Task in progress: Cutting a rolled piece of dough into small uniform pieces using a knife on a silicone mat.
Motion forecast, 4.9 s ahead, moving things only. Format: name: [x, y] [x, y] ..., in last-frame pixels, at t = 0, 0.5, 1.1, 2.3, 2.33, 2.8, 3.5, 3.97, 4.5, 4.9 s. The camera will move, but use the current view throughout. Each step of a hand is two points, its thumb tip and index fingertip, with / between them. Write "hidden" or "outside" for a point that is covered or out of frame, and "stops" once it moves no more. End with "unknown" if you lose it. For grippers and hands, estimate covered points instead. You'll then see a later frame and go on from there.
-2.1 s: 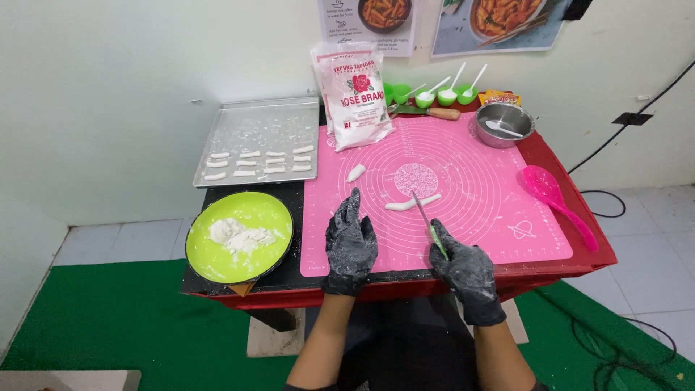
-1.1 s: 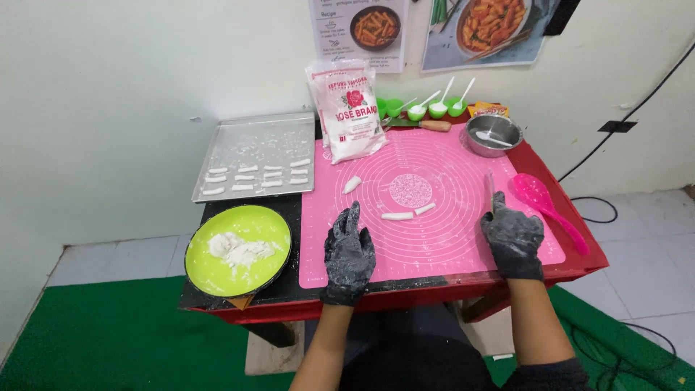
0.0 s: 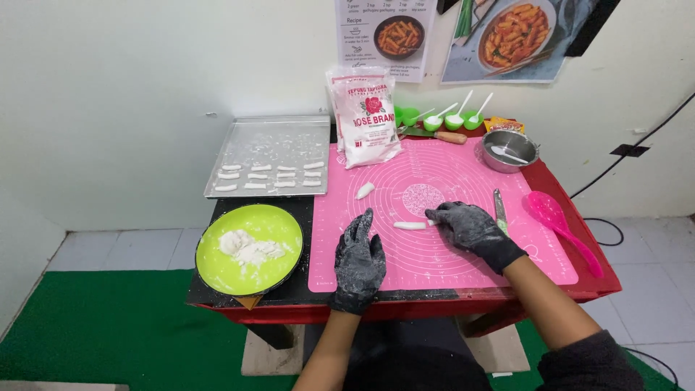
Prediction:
thin white dough strip: [431, 223] [432, 223] [433, 223] [438, 226] [438, 227] [437, 227] [448, 211] [448, 206] [367, 197] [264, 225]
left hand: [376, 236]/[370, 209] [375, 237]/[370, 209] [376, 237]/[370, 210] [375, 236]/[366, 208] [375, 236]/[366, 208] [374, 236]/[367, 209] [375, 237]/[368, 209] [376, 237]/[369, 209] [381, 238]/[376, 215] [383, 239]/[376, 222]
right hand: [441, 226]/[430, 217] [443, 224]/[430, 217] [444, 228]/[431, 221] [443, 229]/[439, 223] [443, 230]/[439, 223] [442, 231]/[439, 225] [447, 209]/[441, 203] [453, 197]/[447, 194] [368, 194]/[360, 181] [268, 226]/[255, 210]

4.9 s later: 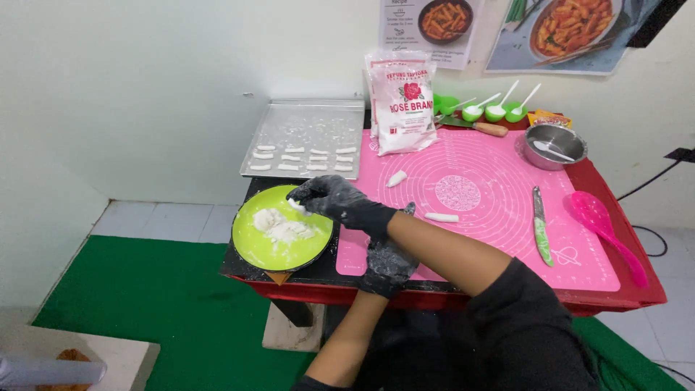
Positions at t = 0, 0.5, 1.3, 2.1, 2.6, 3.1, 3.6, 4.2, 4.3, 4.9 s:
thin white dough strip: [296, 205] [301, 220] [308, 245] stops
right hand: [301, 206]/[290, 189] [280, 189]/[276, 182] [436, 198]/[440, 180] [406, 202]/[417, 176] [405, 168]/[416, 145] [426, 223]/[427, 195] [421, 210]/[433, 183] [414, 184]/[429, 154] [417, 199]/[430, 168] [408, 177]/[430, 147]

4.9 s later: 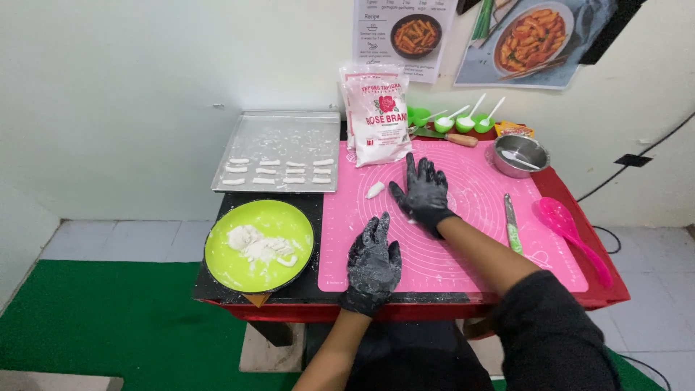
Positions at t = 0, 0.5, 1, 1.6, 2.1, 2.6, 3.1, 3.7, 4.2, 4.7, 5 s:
green-handled knife: [513, 227] [513, 227] [513, 227] [513, 227] [513, 227] [514, 222] [511, 226] [470, 253] [459, 261] stops
right hand: [388, 187]/[407, 157] [405, 227]/[415, 190] [422, 233]/[436, 192] [386, 193]/[399, 166] [442, 207]/[454, 169] [494, 240]/[512, 222] [508, 243]/[514, 233] [474, 272]/[479, 256] [470, 285]/[474, 259] stops

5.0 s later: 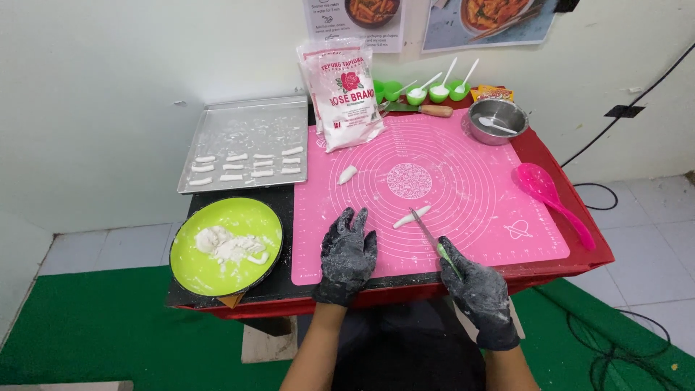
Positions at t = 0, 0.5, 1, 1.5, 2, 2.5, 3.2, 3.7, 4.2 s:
green-handled knife: [435, 242] [435, 243] [433, 244] [434, 241] [435, 239] [434, 218] [469, 188] [446, 191] [446, 191]
white dough piece: hidden hidden hidden [424, 209] [429, 206] [407, 194] [400, 200] stops
right hand: [445, 267]/[447, 239] [443, 267]/[447, 239] [442, 266]/[442, 240] [441, 265]/[444, 237] [440, 260]/[445, 233] [437, 239]/[447, 222] [483, 197]/[483, 181] [411, 205]/[402, 187] [411, 201]/[405, 191]

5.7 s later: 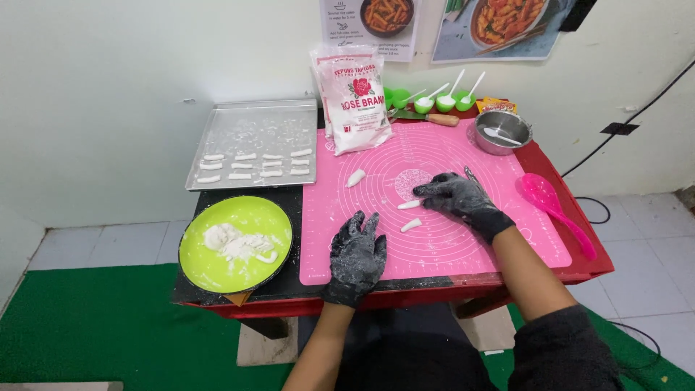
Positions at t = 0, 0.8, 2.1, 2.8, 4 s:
white dough piece: [409, 204] [409, 204] [399, 194] stops
right hand: [423, 204]/[418, 192] [424, 198]/[420, 192] [401, 195]/[396, 191] [407, 198]/[400, 185] [404, 193]/[402, 187]

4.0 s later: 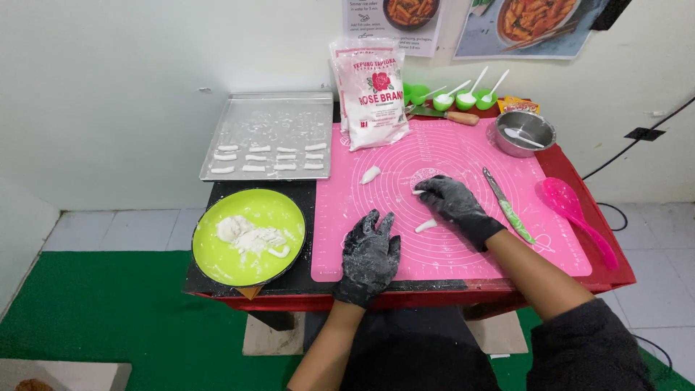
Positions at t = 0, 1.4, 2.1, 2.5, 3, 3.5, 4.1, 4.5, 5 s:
white dough piece: [419, 192] [312, 119] [314, 131] [314, 139] [312, 144] stops
left hand: [397, 238]/[392, 216] [374, 230]/[380, 209] [375, 227]/[381, 208] [378, 231]/[383, 210] stops
right hand: [418, 194]/[416, 187] [314, 118]/[307, 114] [313, 127]/[312, 129] [314, 134]/[311, 136] [317, 140]/[308, 140] [325, 137]/[308, 140] [317, 141]/[322, 141] stops

